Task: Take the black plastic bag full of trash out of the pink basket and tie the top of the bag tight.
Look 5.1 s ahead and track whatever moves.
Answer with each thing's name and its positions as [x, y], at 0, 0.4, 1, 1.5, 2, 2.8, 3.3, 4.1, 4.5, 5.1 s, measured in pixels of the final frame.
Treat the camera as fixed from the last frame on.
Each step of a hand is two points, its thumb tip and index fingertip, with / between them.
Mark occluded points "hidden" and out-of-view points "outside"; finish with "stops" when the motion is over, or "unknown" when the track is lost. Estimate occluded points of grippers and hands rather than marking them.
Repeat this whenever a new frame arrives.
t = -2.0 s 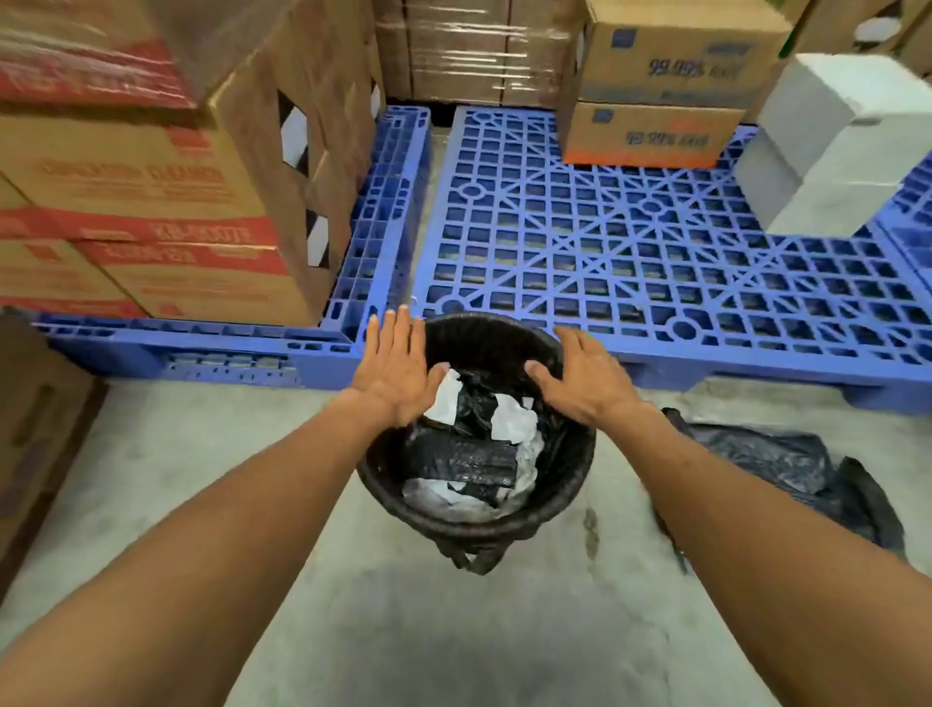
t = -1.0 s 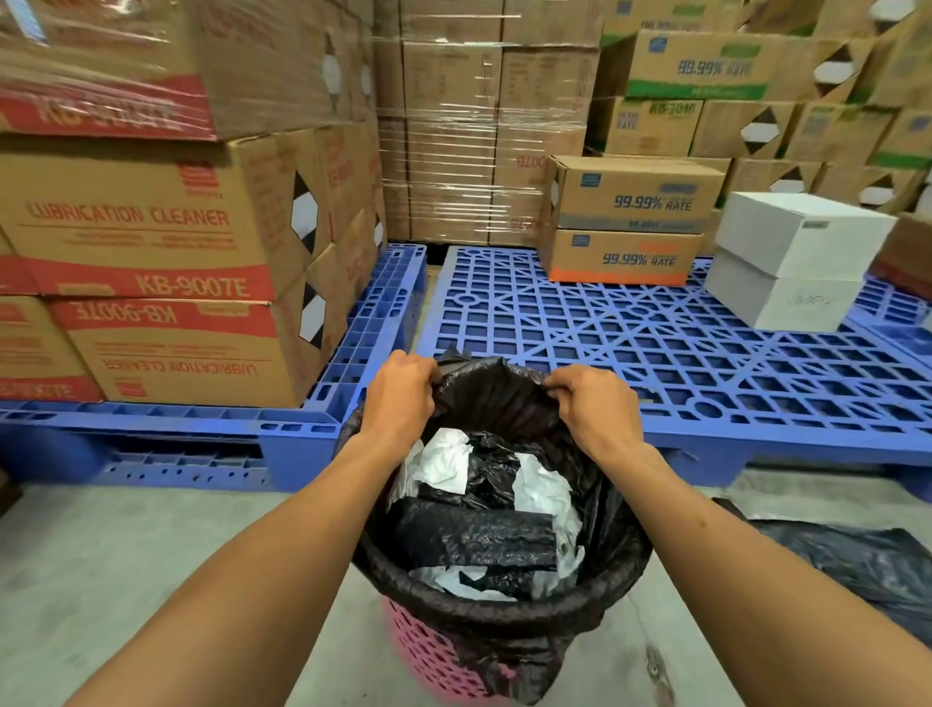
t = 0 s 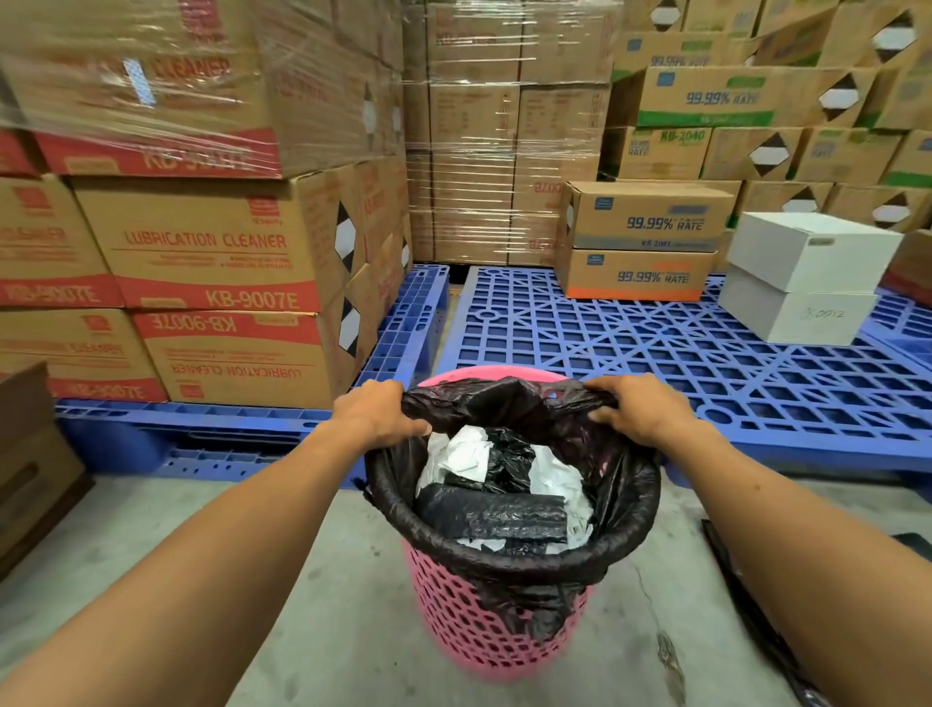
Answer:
black trash bag full of waste: [510, 493] [508, 487] [511, 496] [518, 497] [521, 474] [505, 492] [501, 484] [501, 491] stops
left hand: [431, 425]/[396, 410] [408, 402]/[390, 402] [401, 450]/[392, 398] [380, 453]/[391, 404] [405, 339]/[369, 354] [391, 341]/[437, 367] [468, 406]/[460, 410] [452, 427]/[480, 422] [420, 428]/[444, 419] [433, 406]/[425, 418]
right hand: [590, 413]/[588, 378] [574, 414]/[600, 402] [595, 435]/[626, 409] [599, 374]/[605, 329] [601, 306]/[598, 270] [414, 403]/[414, 413] [459, 346]/[462, 346] [425, 355]/[432, 355] [436, 368]/[434, 381] [458, 406]/[437, 422]

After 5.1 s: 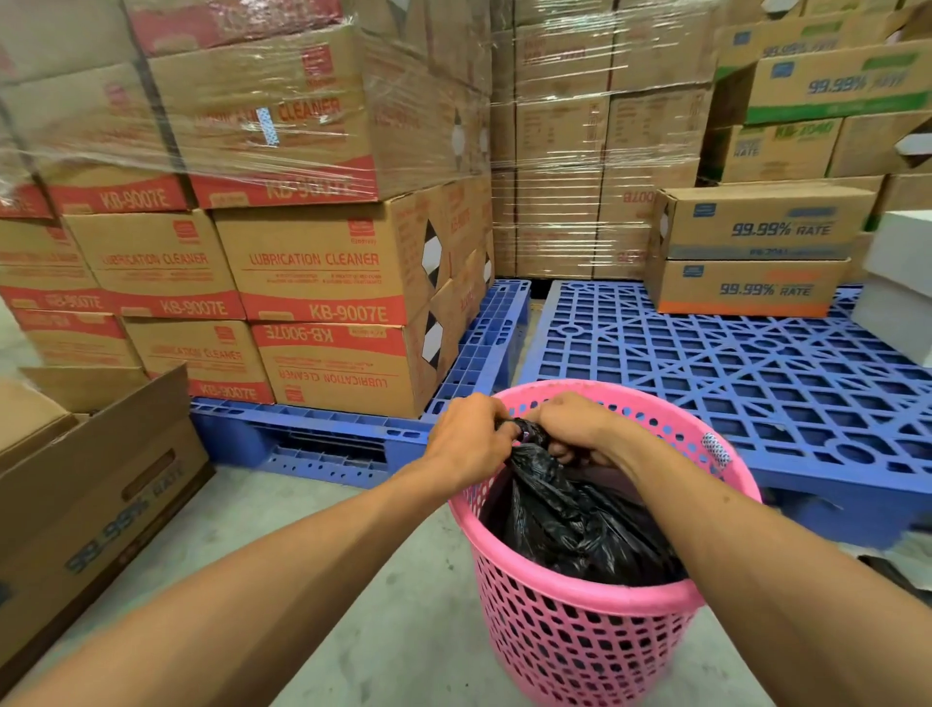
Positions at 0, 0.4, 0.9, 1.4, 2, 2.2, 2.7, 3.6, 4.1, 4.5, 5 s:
black trash bag full of waste: [580, 522] [581, 498] [580, 496] [577, 508] [590, 513] [586, 513] [585, 516] [591, 519] [593, 516] [586, 515] [583, 514]
left hand: [513, 422]/[504, 434] [493, 404]/[499, 398] [523, 392]/[525, 404] [483, 461]/[478, 464] [527, 489]/[518, 476] [524, 475]/[522, 476] [511, 482]/[499, 491] [578, 452]/[558, 453] [557, 425]/[556, 411] [570, 427]/[559, 435] [543, 443]/[545, 437]
right hand: [538, 423]/[516, 438] [532, 368]/[520, 382] [554, 379]/[548, 367] [666, 425]/[674, 430] [581, 437]/[572, 420] [569, 442]/[594, 446] [609, 462]/[628, 469] [581, 416]/[591, 429] [572, 402]/[581, 409] [559, 434]/[564, 426] [570, 433]/[566, 435]

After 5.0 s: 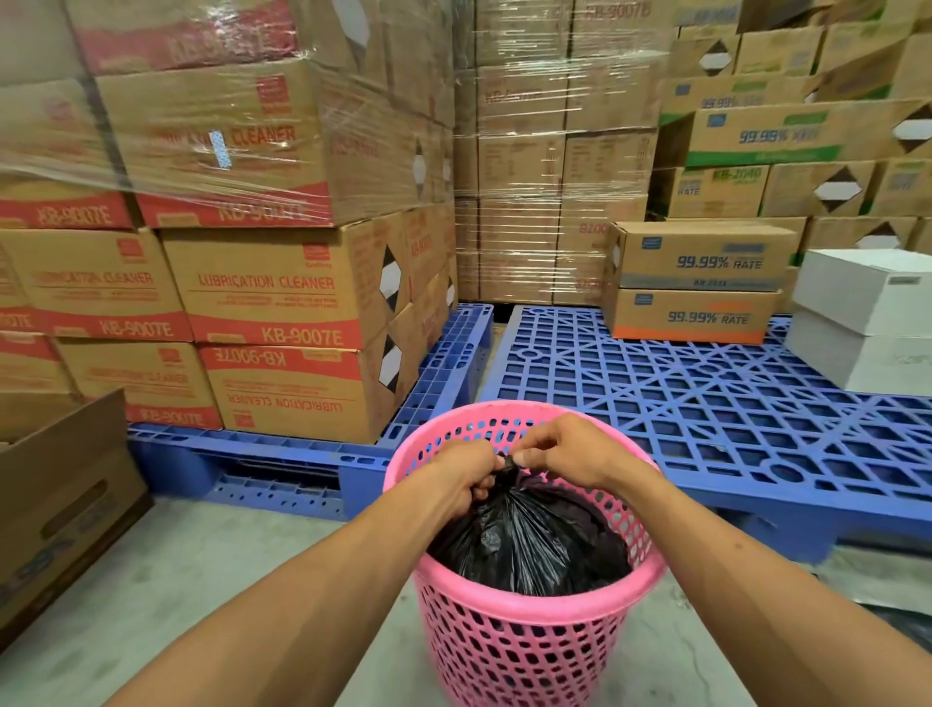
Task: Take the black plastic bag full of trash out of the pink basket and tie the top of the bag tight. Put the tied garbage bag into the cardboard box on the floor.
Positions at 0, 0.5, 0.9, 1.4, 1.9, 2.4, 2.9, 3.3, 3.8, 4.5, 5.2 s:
black trash bag full of waste: [530, 539] [530, 537] [535, 538] [511, 535] [533, 505] [535, 525] [554, 316] [353, 170] [61, 218] outside outside
left hand: [492, 468]/[493, 462] [498, 483]/[495, 483] [476, 481]/[478, 464] [450, 464]/[412, 413] [442, 435]/[413, 416] [416, 346]/[380, 341] outside outside outside outside outside
right hand: [518, 458]/[515, 460] [546, 471]/[541, 468] [549, 482]/[543, 483] [506, 526]/[513, 484] [504, 405]/[518, 408] [496, 343]/[513, 345] outside outside outside outside outside

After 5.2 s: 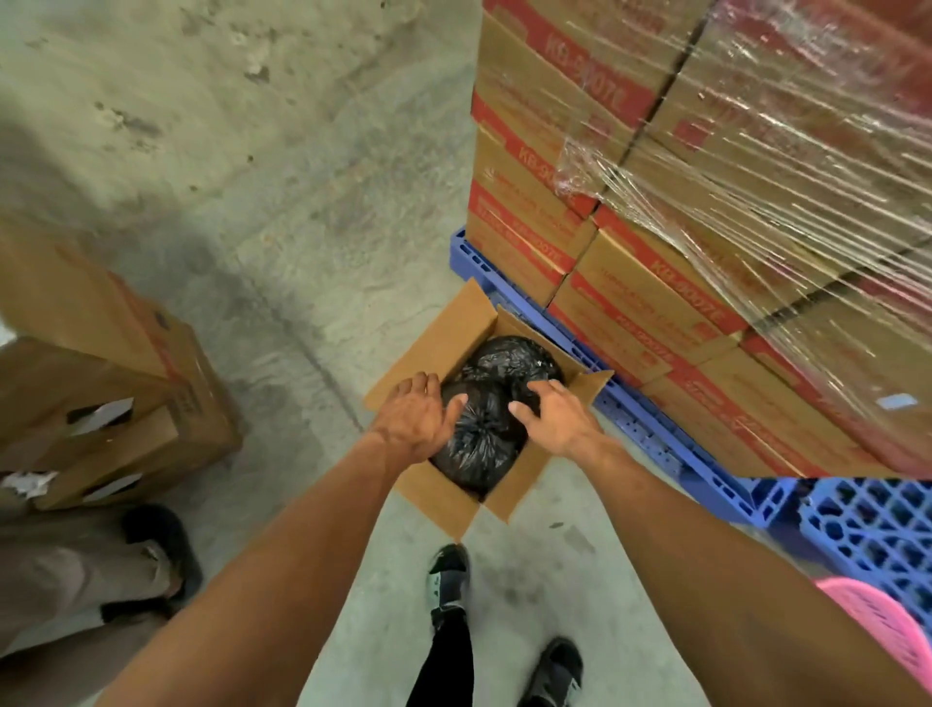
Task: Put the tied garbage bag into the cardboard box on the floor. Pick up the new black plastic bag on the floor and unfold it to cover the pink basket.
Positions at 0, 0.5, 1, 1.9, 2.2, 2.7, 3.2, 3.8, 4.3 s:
left hand: [459, 396]/[428, 378] [667, 476]/[618, 417] outside outside outside outside outside outside outside
right hand: [512, 401]/[531, 385] [723, 516]/[748, 480] outside outside outside outside outside outside outside

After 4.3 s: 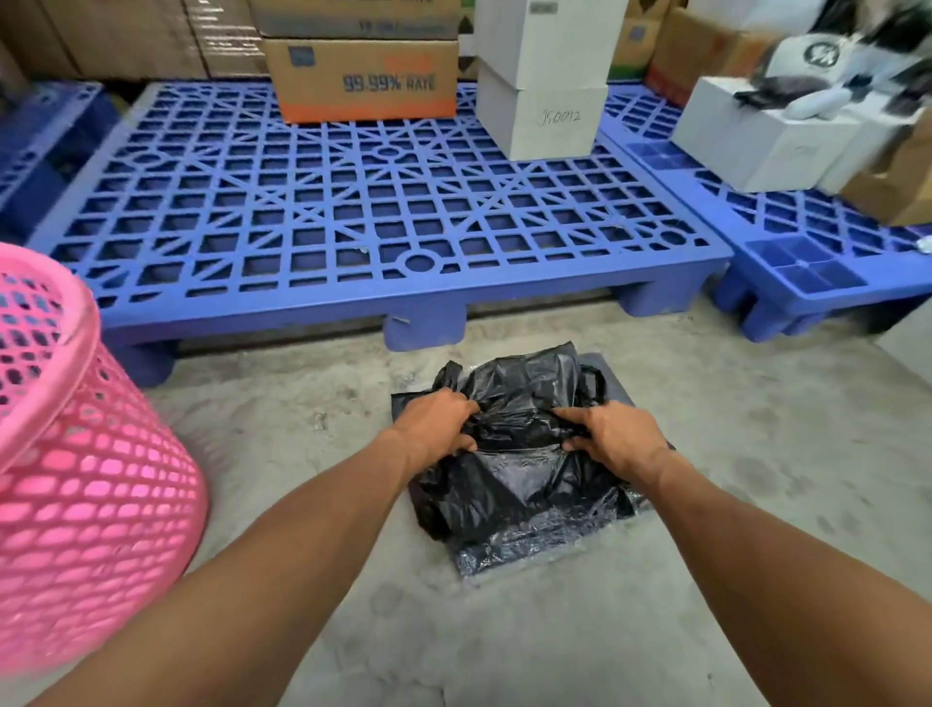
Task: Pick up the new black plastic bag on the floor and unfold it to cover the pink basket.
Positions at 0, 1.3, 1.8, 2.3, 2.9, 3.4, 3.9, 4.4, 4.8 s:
new black plastic bag: [513, 437] outside outside outside outside outside outside outside outside
left hand: [474, 441]/[474, 405] outside outside outside outside outside outside outside outside
right hand: [565, 438]/[553, 402] outside outside outside outside outside outside outside outside

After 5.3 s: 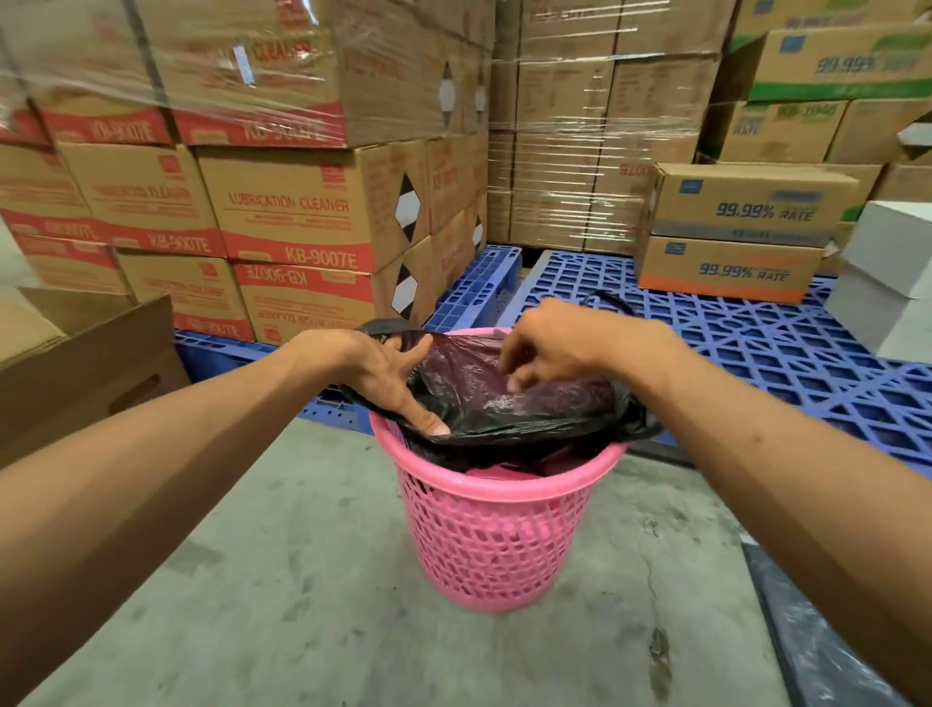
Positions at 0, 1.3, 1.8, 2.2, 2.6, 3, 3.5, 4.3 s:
left hand: [445, 435]/[430, 335] [475, 372]/[458, 325] [447, 359]/[440, 327] [415, 354]/[407, 347] [450, 411]/[437, 411] [409, 485]/[405, 429] [419, 456]/[399, 433] [416, 420]/[409, 432]
right hand: [513, 392]/[500, 372] [533, 397]/[525, 331] [538, 387]/[532, 344] [555, 383]/[555, 356] [577, 417]/[575, 401] [589, 475]/[591, 438] [577, 465]/[581, 454] [595, 444]/[625, 468]

